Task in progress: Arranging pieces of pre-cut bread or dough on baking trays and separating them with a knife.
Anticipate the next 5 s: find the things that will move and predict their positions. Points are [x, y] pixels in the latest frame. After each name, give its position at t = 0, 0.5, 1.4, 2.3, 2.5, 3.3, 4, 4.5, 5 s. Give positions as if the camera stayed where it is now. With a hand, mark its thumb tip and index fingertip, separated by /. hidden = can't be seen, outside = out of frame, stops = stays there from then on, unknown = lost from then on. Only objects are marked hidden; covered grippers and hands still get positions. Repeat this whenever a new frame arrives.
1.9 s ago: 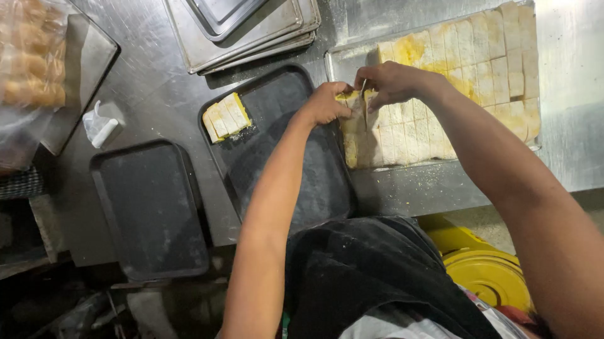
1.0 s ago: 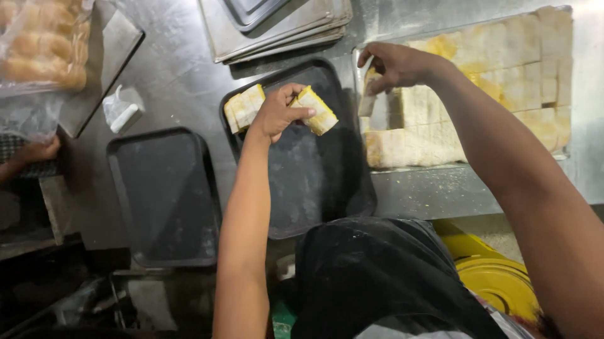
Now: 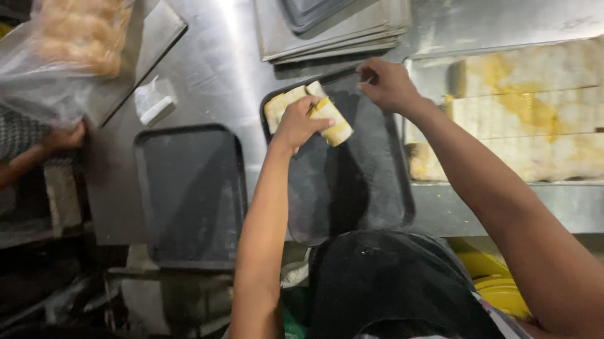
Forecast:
thick yellow-edged bread piece: [331, 122] [341, 103] [323, 112] [316, 109] [316, 95] stops
crusty bread end piece: [421, 162] [421, 162] [421, 162] [421, 162] [421, 162] [419, 170] [428, 170] [422, 165] [400, 143]
left hand: [333, 122]/[326, 103] [349, 100]/[343, 78] [325, 127]/[328, 85] [313, 134]/[302, 95] [337, 146]/[327, 106] [404, 178]/[415, 144] [410, 184]/[427, 138] [408, 182]/[416, 143] [398, 162]/[407, 112]
right hand: [358, 87]/[362, 71] [371, 116]/[360, 74] [358, 121]/[337, 73] [335, 126]/[318, 76] [380, 115]/[376, 65] [432, 190]/[422, 134] [440, 193]/[446, 133] [433, 178]/[427, 126] [423, 162]/[425, 102]

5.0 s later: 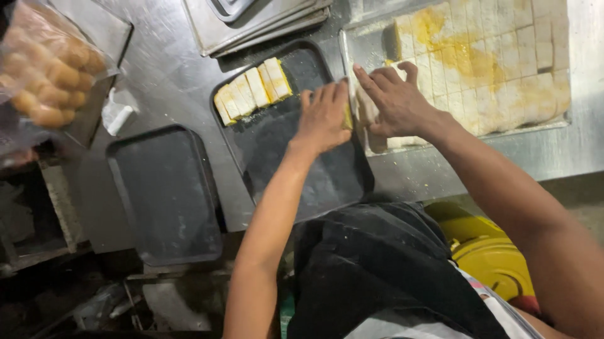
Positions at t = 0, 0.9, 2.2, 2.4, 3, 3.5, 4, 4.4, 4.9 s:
crusty bread end piece: [345, 113] [295, 78] [298, 81] [297, 79] [291, 74] [291, 60] stops
pale bread slice: [376, 135] [376, 135] [318, 80] [304, 74] [302, 66] [308, 51] stops
left hand: [349, 132]/[344, 81] [298, 103]/[283, 53] [293, 94]/[285, 49] [297, 96]/[283, 51] [297, 98]/[275, 50] [341, 107]/[341, 92] [361, 89]/[359, 94] [349, 94]/[346, 96] [494, 48]/[437, 15]
right hand: [373, 129]/[359, 67] [324, 98]/[303, 40] [331, 102]/[298, 41] [321, 88]/[279, 41] [320, 91]/[289, 33] [485, 108]/[507, 85] [565, 119]/[562, 104] [562, 115]/[563, 109] [422, 83]/[425, 62]

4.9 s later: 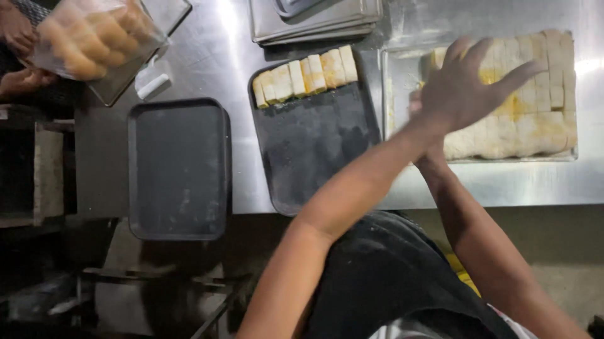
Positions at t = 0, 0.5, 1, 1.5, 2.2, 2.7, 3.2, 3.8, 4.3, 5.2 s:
yellow-sided bread slice: hidden hidden hidden hidden [451, 61] [444, 66] [437, 70] [435, 75] [434, 79] [440, 71]
bunch of yellow-stained bread slices: [459, 60] [459, 60] [459, 60] [459, 60] [459, 60] [461, 63] [463, 62] [484, 71] [463, 67] [470, 54]
left hand: [521, 79]/[471, 50] [278, 128]/[268, 114] [267, 110]/[254, 101] [281, 146]/[267, 138] [427, 80]/[416, 69] [440, 62]/[437, 48] [435, 72]/[436, 59] [465, 76]/[472, 73] [442, 70]/[446, 55] [441, 64]/[437, 43]
right hand: [450, 104]/[453, 88] [400, 146]/[406, 138] [393, 175]/[406, 166] [418, 162]/[427, 154] [486, 49]/[483, 37] [470, 59]/[462, 57] [475, 58]/[462, 46] [484, 83]/[486, 74] [464, 58]/[461, 48] [519, 50]/[530, 30]

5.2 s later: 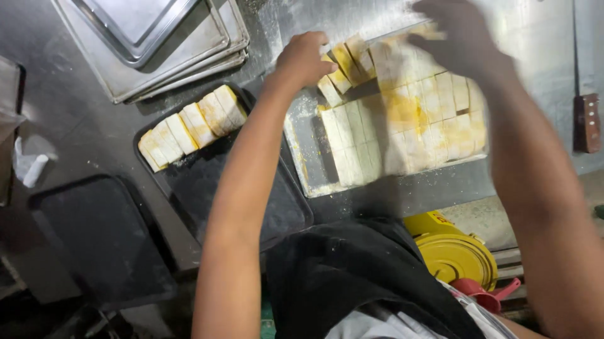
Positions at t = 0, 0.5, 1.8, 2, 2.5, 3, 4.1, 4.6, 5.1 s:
long knife with wooden handle: [585, 71] [589, 92] [307, 137] [306, 135] [293, 138] [292, 143] [389, 120] [560, 135] [527, 130]
yellow-sided bread slice: [329, 91] [329, 91] [329, 91] [329, 91] [329, 91] [329, 91] [329, 91] [329, 91] [320, 81]
left hand: [332, 72]/[323, 46] [400, 122]/[398, 100] [267, 149]/[271, 134] [268, 145]/[275, 130] [254, 154]/[259, 140] [259, 162]/[264, 147] [342, 166]/[346, 143] [414, 177]/[413, 144] [337, 82]/[304, 73]
right hand: [410, 40]/[418, 11] [566, 137]/[578, 142] [356, 160]/[357, 144] [342, 151]/[343, 132] [340, 151]/[348, 132] [332, 144]/[330, 123] [376, 158]/[374, 150] [530, 145]/[522, 146] [484, 101]/[501, 91]

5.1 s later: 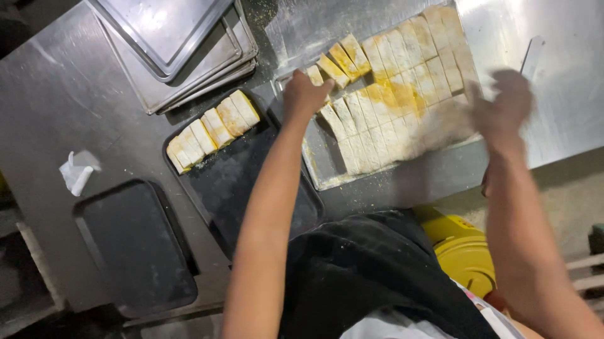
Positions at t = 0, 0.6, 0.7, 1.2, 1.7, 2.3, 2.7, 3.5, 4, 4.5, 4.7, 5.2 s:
yellow-sided bread slice: [316, 81] [287, 120] [272, 137] [190, 180] [191, 184] [188, 179] stops
bunch of yellow-stained bread slices: [344, 60] [340, 72] [347, 69] [245, 147] [209, 174] [214, 169] [212, 166] stops
floury bread piece: hidden hidden hidden [334, 121] [334, 121] [334, 121] [334, 121] [334, 121] [345, 108] [346, 105] [345, 104] [345, 111]
left hand: [332, 81]/[304, 77] [286, 126]/[272, 120] [272, 144]/[256, 136] [192, 188]/[176, 186] [194, 208]/[170, 194] [192, 202]/[172, 190] [189, 199]/[173, 189] [315, 137]/[306, 120] [336, 108]/[333, 102] [344, 110]/[339, 98] [347, 110]/[341, 95] [351, 108]/[349, 94]
right hand: [474, 90]/[489, 80] [332, 89]/[329, 49] [335, 86]/[336, 46] [236, 161]/[228, 136] [204, 196]/[193, 165] [211, 191]/[201, 172] [209, 189]/[201, 170] [370, 105]/[370, 85] [368, 92]/[365, 92] [374, 89]/[356, 87] [375, 92]/[356, 86] [376, 89]/[359, 90]

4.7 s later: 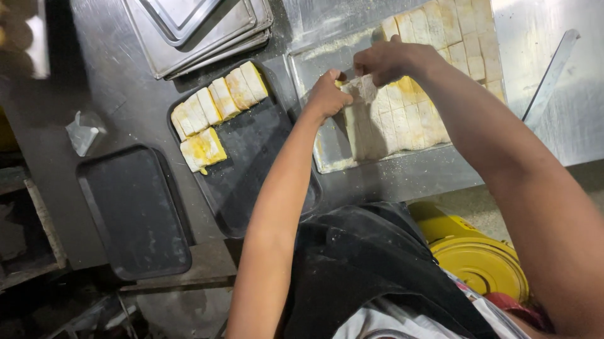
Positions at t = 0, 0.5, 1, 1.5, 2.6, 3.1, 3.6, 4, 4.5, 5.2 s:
floury bread piece: [349, 93] [348, 99] [345, 106] [339, 104] [333, 110] [242, 148] [231, 145] [205, 143] [205, 145] [199, 143]
floury bread slice: [366, 98] [366, 98] [366, 98] [365, 103] [347, 94] [268, 141] [232, 143] [223, 139] [215, 146] [214, 139]
left hand: [351, 99]/[346, 84] [355, 98]/[354, 83] [349, 104]/[346, 95] [338, 95]/[333, 83] [330, 101]/[326, 86] [242, 143]/[239, 129] [224, 139]/[221, 126] [215, 171]/[204, 148] [204, 160]/[199, 148] [218, 167]/[208, 150]
right hand: [380, 83]/[362, 75] [382, 80]/[365, 79] [380, 83]/[366, 79] [364, 101]/[362, 85] [344, 88]/[340, 73] [263, 134]/[261, 121] [234, 139]/[234, 127] [237, 167]/[216, 156] [227, 163]/[219, 144] [229, 152]/[232, 133]

